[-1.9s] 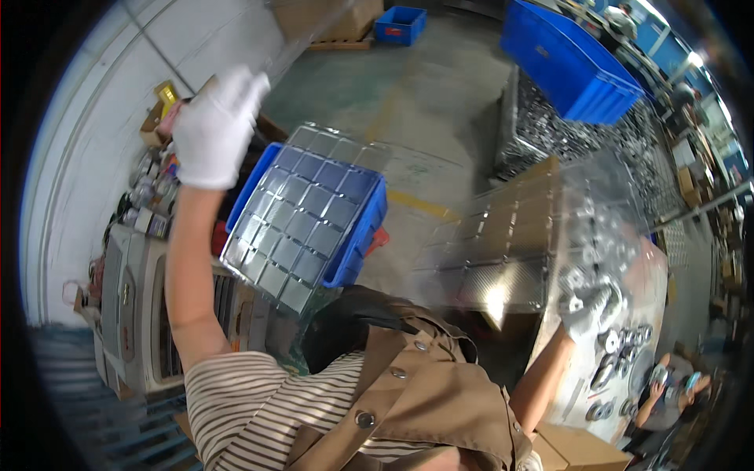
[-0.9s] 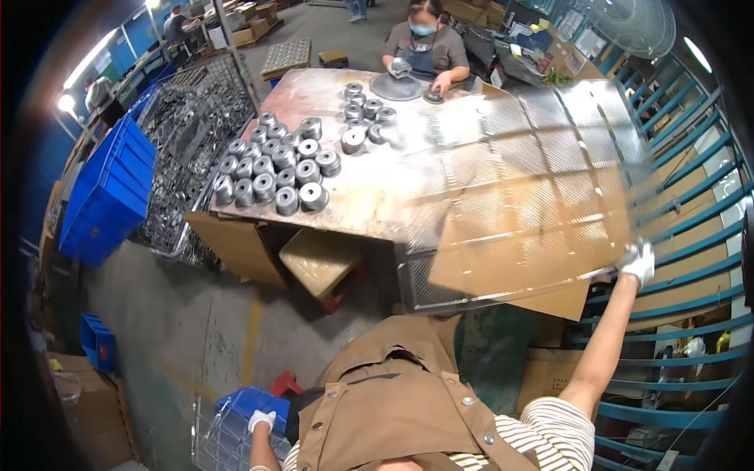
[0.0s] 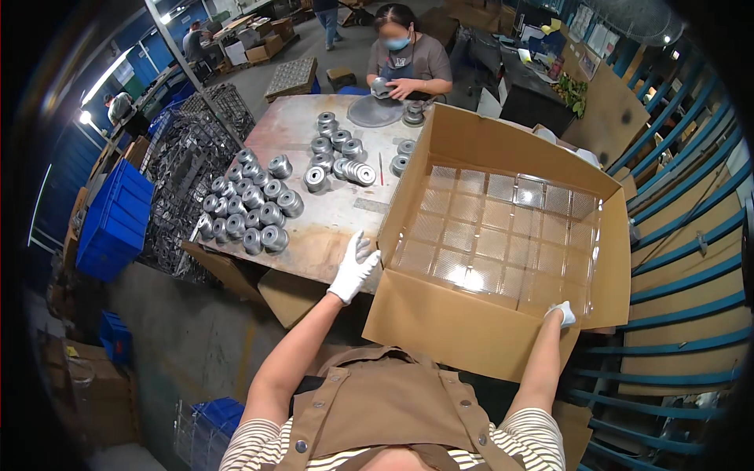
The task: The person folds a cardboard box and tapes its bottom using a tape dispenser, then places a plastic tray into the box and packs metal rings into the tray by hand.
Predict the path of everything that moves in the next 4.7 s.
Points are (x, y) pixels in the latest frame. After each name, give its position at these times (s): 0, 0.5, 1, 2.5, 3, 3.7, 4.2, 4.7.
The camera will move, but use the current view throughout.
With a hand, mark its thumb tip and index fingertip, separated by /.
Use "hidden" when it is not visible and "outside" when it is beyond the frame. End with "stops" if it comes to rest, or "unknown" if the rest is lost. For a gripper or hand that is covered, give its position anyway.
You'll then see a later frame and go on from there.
clear plastic tray: (501, 241) (489, 246) (480, 238) stops
stack of metal rings: (273, 238) (273, 238) (273, 238) (273, 238) (273, 238) (269, 249) (280, 259) (411, 285)
left hand: (378, 256)/(360, 235) (385, 257)/(363, 236) (390, 258)/(372, 242) (360, 273)/(354, 257) (274, 259)/(277, 263) (273, 256)/(278, 254) (282, 266)/(291, 262) (401, 285)/(409, 286)
right hand: (568, 301)/(569, 311) (552, 315)/(577, 333) (482, 288)/(501, 256) (438, 263)/(445, 252) (312, 280)/(315, 277) (273, 251)/(285, 244) (288, 268)/(297, 260) (415, 291)/(428, 279)

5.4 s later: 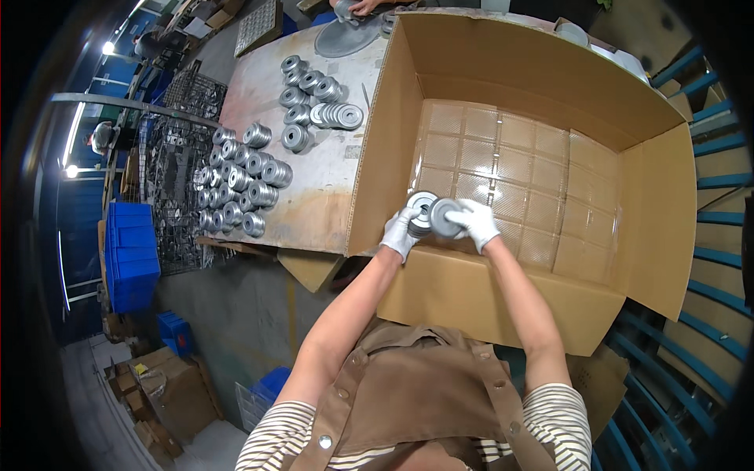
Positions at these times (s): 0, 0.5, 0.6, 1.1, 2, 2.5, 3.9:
stack of metal rings: (422, 213) (423, 212) (427, 211) (426, 205) (424, 209) (426, 211) (429, 189)
metal ring: (447, 217) hidden hidden hidden hidden hidden (421, 212)
metal ring: hidden hidden hidden (441, 199) (426, 185) stops
left hand: (419, 211)/(421, 201) (419, 206)/(421, 199) (419, 202)/(421, 199) (424, 201)/(422, 200) (422, 204)/(416, 205) (414, 197)/(424, 201) (422, 194)/(422, 193)
right hand: (451, 211)/(454, 203) (435, 197)/(440, 200) (432, 201)/(438, 201) (436, 195)/(446, 192) (442, 176)/(452, 174) (447, 153)/(455, 157) (439, 152)/(453, 150)

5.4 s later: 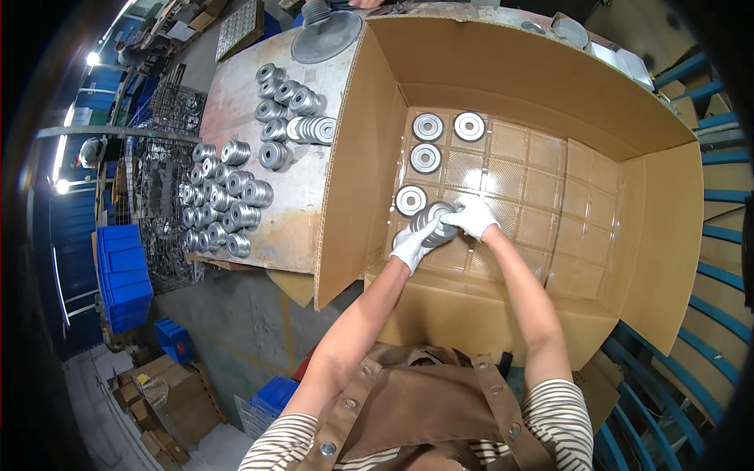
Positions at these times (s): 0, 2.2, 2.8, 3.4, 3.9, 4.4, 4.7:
stack of metal rings: (435, 224) (394, 270) (392, 266) (413, 262) (440, 264) (481, 176) (505, 141)
left hand: (432, 221)/(432, 212) (396, 269)/(391, 258) (398, 261)/(390, 250) (418, 256)/(418, 245) (449, 255)/(447, 257) (457, 195)/(451, 186) (455, 251)/(455, 222)
right hand: (441, 219)/(454, 212) (409, 251)/(403, 235) (414, 233)/(413, 201) (454, 193)/(464, 165) (446, 159)/(468, 132) (486, 160)/(488, 157) (497, 148)/(512, 132)

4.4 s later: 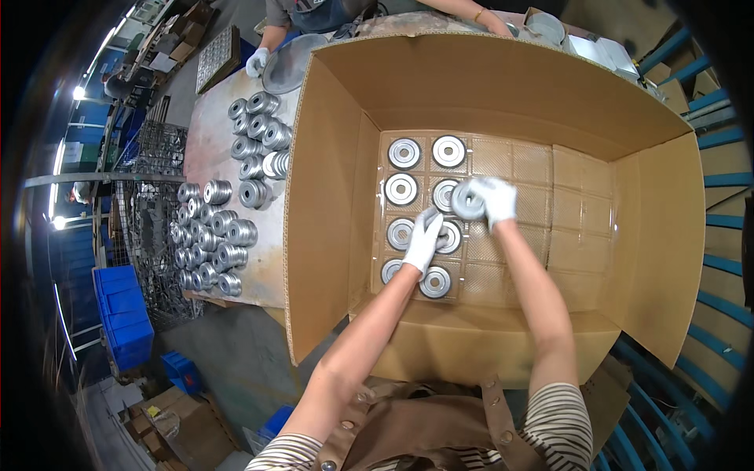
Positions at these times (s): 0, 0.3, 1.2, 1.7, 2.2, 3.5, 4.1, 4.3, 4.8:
stack of metal rings: (469, 200) (492, 159) stops
stack of metal rings: (242, 232) (242, 232) (242, 232) (245, 227) (237, 232) (262, 292) (271, 275) (270, 274) (256, 292)
stack of metal rings: hidden hidden hidden hidden hidden (270, 265) (287, 259) (285, 257) (281, 279)
left hand: (445, 223)/(438, 212) (448, 278)/(445, 249) (316, 309)/(308, 304) (250, 236)/(241, 209) (245, 240)/(237, 220) (270, 270)/(273, 272) (265, 263)/(279, 262) (261, 263)/(277, 261) (239, 283)/(262, 278)
right hand: (473, 181)/(475, 177) (485, 166)/(499, 147) (470, 241)/(480, 216) (481, 288)/(485, 274) (285, 318)/(277, 308) (284, 264)/(288, 247) (288, 270)/(286, 249) (284, 271)/(285, 247) (268, 291)/(290, 268)

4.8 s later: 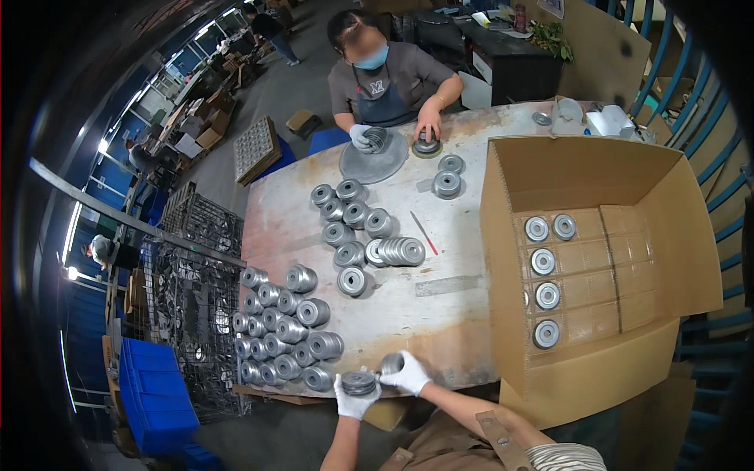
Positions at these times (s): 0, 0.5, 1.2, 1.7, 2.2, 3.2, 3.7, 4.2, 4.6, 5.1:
stack of metal rings: (358, 384) (448, 441) (526, 432) (599, 279) (592, 239) (578, 252) (586, 254) (608, 279) (615, 274) (604, 294)
stack of metal rings: (392, 366) (499, 427) (531, 400) (611, 248) (606, 216) (630, 213) (634, 239) (626, 267) (626, 278) (626, 278)
left hand: (335, 376)/(362, 370) (426, 442)/(438, 422) (523, 436)/(519, 407) (603, 297)/(585, 265) (596, 256)/(580, 228) (579, 269)/(570, 239) (591, 270)/(583, 238) (615, 296)/(608, 263) (624, 291)/(618, 259) (617, 308)/(609, 277)
right hand: (381, 380)/(397, 356) (496, 447)/(489, 407) (524, 419)/(522, 381) (604, 257)/(610, 238) (603, 228)/(606, 207) (626, 227)/(635, 202) (626, 256)/(636, 227) (618, 287)/(623, 249) (623, 278)/(628, 253) (635, 277)/(639, 264)

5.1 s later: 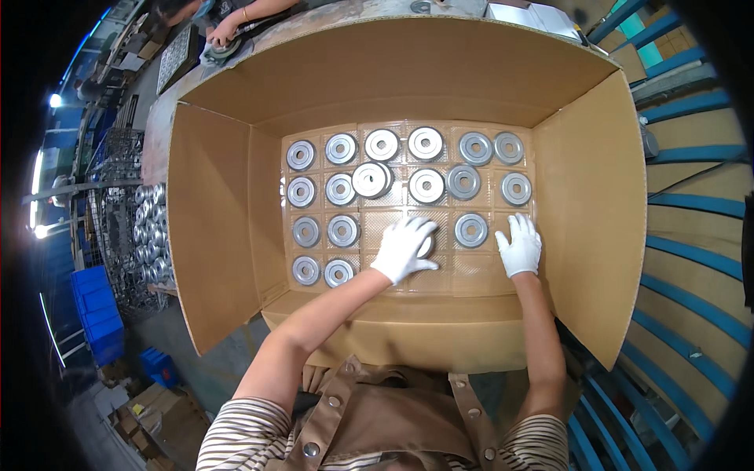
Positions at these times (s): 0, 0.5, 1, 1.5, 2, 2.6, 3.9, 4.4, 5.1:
stack of metal rings: (419, 241) (384, 229) (384, 229) (384, 229) (384, 229) (384, 229) (384, 229) hidden hidden
metal ring: (370, 179) (370, 179) (373, 191) (373, 183) (421, 231) (426, 226) (426, 226) hidden hidden
left hand: (437, 266)/(433, 221) (394, 213)/(371, 175) (376, 208)/(376, 175) (384, 202)/(374, 165) (424, 249)/(426, 210) (396, 212)/(381, 180) (283, 334)/(284, 320) (197, 271)/(189, 269) (202, 289)/(195, 285)
right hand: (499, 233)/(515, 217) (442, 209)/(448, 183) (464, 208)/(475, 184) (475, 203)/(505, 183) (461, 214)/(482, 183) (479, 240)/(497, 214) (427, 184)/(449, 177) (234, 348)/(236, 346) (179, 256)/(170, 233)

